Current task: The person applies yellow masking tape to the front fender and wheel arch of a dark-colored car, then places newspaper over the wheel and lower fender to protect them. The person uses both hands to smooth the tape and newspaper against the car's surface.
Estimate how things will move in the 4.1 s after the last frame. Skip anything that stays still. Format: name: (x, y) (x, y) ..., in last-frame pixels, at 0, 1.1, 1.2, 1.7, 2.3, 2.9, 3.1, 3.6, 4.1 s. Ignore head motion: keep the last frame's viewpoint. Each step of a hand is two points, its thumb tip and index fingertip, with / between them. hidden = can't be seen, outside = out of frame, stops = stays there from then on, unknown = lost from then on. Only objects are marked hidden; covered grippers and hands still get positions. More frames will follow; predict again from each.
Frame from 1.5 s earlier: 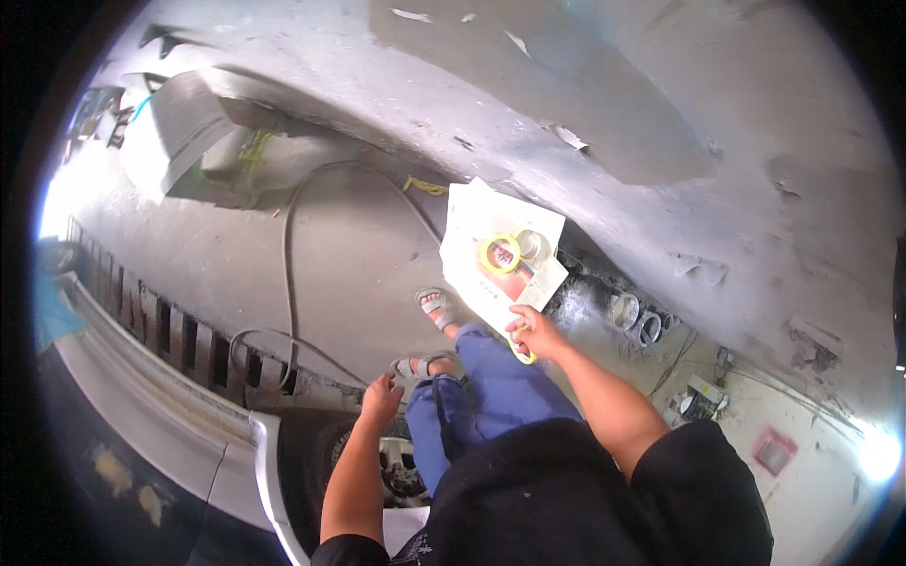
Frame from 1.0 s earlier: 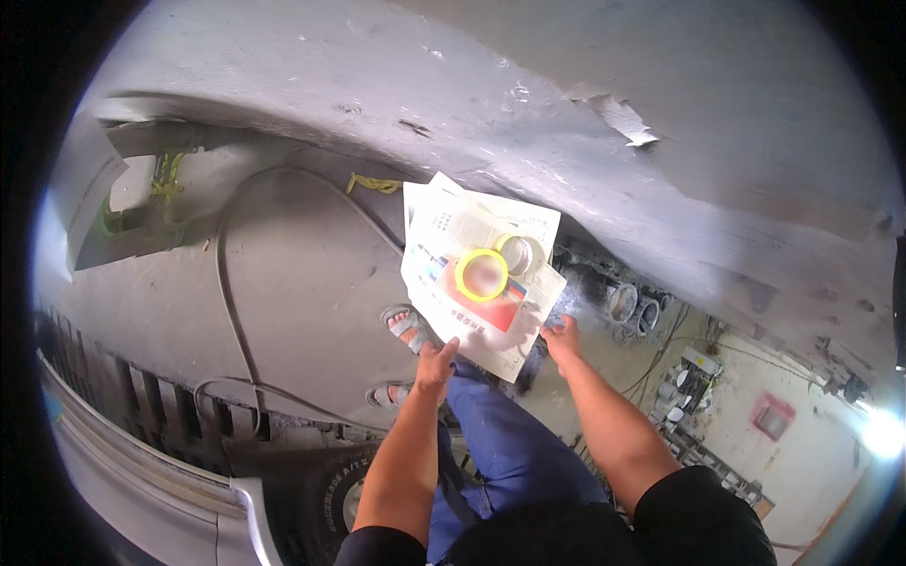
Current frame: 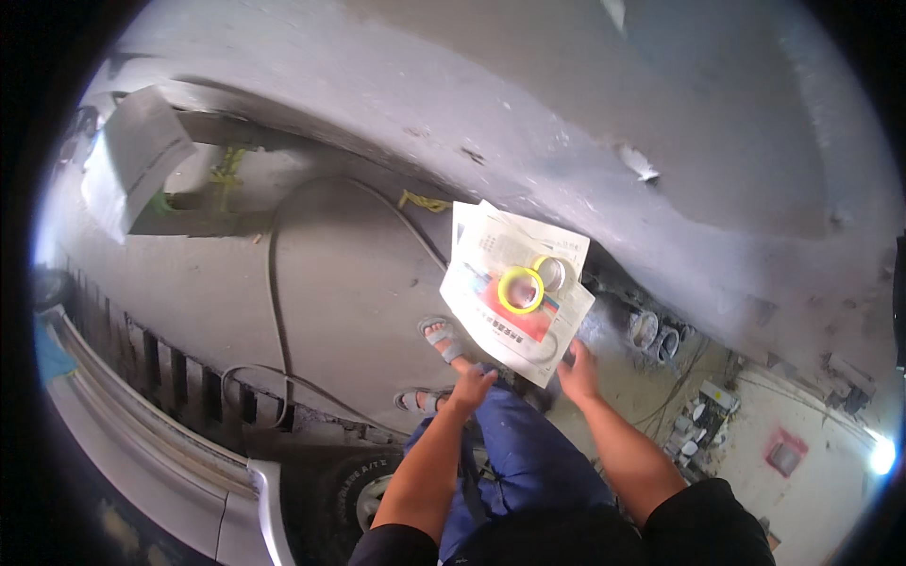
left hand: (494, 378)/(484, 377) (261, 444)/(267, 437) (254, 440)/(260, 434) unknown
right hand: (559, 366)/(573, 339) (318, 285)/(312, 265) (320, 274)/(315, 254) (203, 220)/(209, 206) (121, 224)/(130, 211) (93, 215)/(100, 215) (86, 257)/(96, 253) (81, 300)/(92, 297) (67, 234)/(78, 225)

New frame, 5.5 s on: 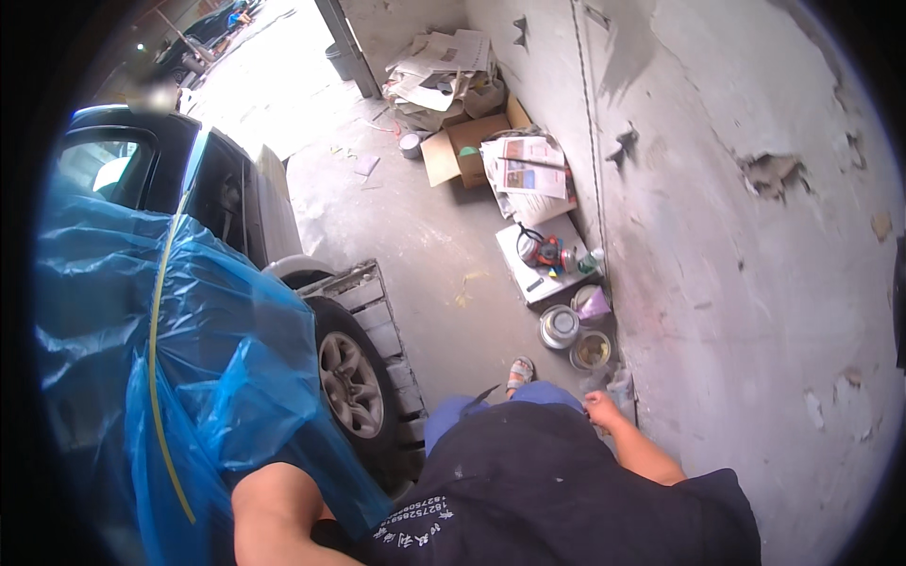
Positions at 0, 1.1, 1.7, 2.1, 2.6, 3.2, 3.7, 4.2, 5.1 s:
yellow masking tape roll: hidden hidden hidden hidden hidden hidden hidden (492, 148) (465, 369)
folded newspaper with wide photo: (422, 93) (422, 93) (422, 93) (422, 93) (426, 91) (424, 72) (404, 17) (425, 3) (497, 281)
left hand: outside (318, 29)/(328, 38) (406, 96)/(407, 101) (401, 123)/(395, 127) (402, 119)/(395, 121) (405, 90)/(405, 92) (385, 34)/(387, 30) (427, 27)/(433, 27) (523, 254)/(561, 279)
right hand: (583, 405)/(583, 399) (526, 313)/(533, 306) (505, 281)/(513, 283) (487, 232)/(494, 242) (485, 213)/(493, 224) (485, 207)/(492, 218) (459, 244)/(466, 253) (477, 148)/(498, 150) (468, 317)/(499, 335)

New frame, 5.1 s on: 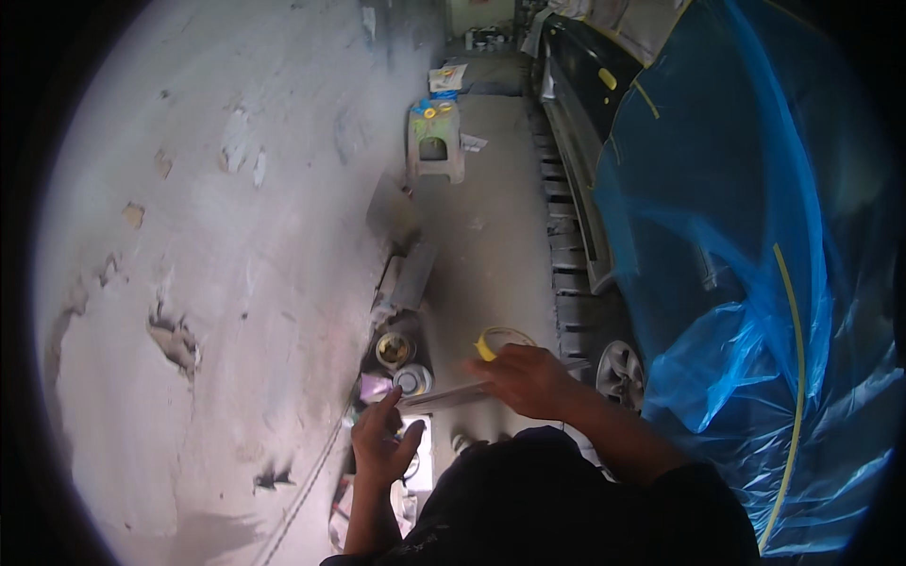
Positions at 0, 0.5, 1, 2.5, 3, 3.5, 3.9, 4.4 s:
yellow masking tape roll: (504, 345) (558, 203) hidden hidden hidden hidden hidden hidden
small folded newspaper with black headline: (473, 143) (473, 143) (473, 143) (473, 143) (473, 143) (463, 147) (475, 119) (456, 91)
folded newspaper with wide photo: (450, 395) (520, 230) (512, 128) (518, 68) (521, 103) (531, 121) (517, 89) (506, 59)
left hand: (418, 426)/(398, 388) (468, 282)/(458, 280) (475, 186)/(465, 188) (480, 117)/(479, 121) (477, 147)/(477, 149) (470, 158)/(469, 160) (479, 125)/(477, 130) (461, 96)/(458, 99)
right hand: (487, 388)/(468, 359) (556, 233)/(548, 204) (540, 145)/(535, 126) (541, 102)/(541, 104) (539, 110)/(544, 113) (545, 117)/(551, 121) (542, 104)/(549, 109) (535, 85)/(539, 86)

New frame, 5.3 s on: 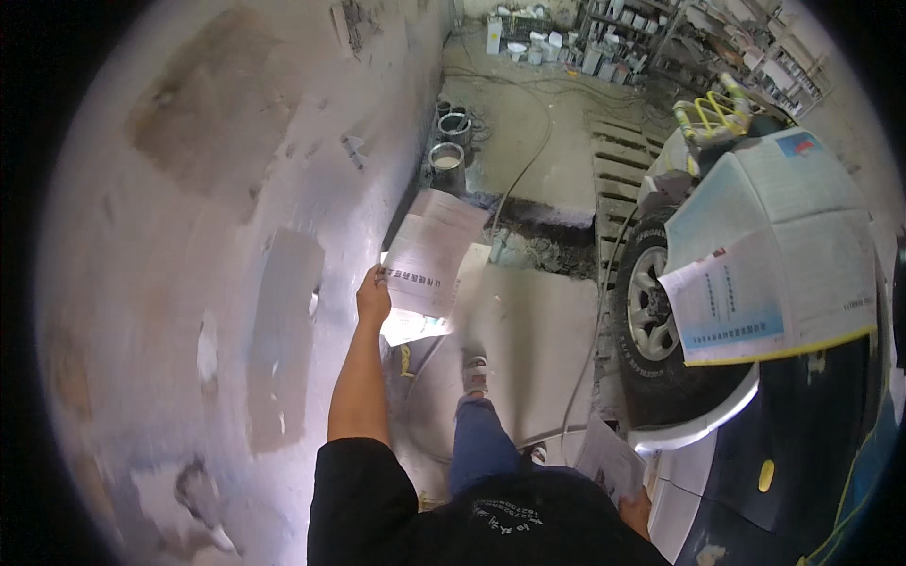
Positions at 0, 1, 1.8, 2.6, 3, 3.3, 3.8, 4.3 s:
yellow masking tape roll: hidden hidden (709, 490) (758, 436) hidden hidden hidden hidden
small folded newspaper with black headline: (430, 255) (409, 268) (409, 268) (409, 268) (409, 268) (409, 268) hidden hidden
folded newspaper with wide photo: (609, 461) (596, 391) (666, 455) (688, 437) (662, 405) (631, 394) (618, 383) (608, 387)
folded newspaper with small photo: hidden hidden hidden (716, 393) (693, 343) (665, 330) (439, 273) (410, 270)
left hand: (381, 279)/(380, 266) (507, 347)/(510, 307) (649, 417)/(647, 402) (639, 391)/(676, 381) (611, 353)/(652, 338) (583, 339)/(621, 319) (426, 233)/(432, 208) (374, 259)/(376, 236)
right hand: (623, 496)/(635, 483) (614, 443)/(626, 420) (682, 497)/(710, 486) (729, 458)/(750, 439) (715, 435)/(738, 408) (706, 424)/(727, 400) (698, 395)/(712, 385) (680, 394)/(691, 384)

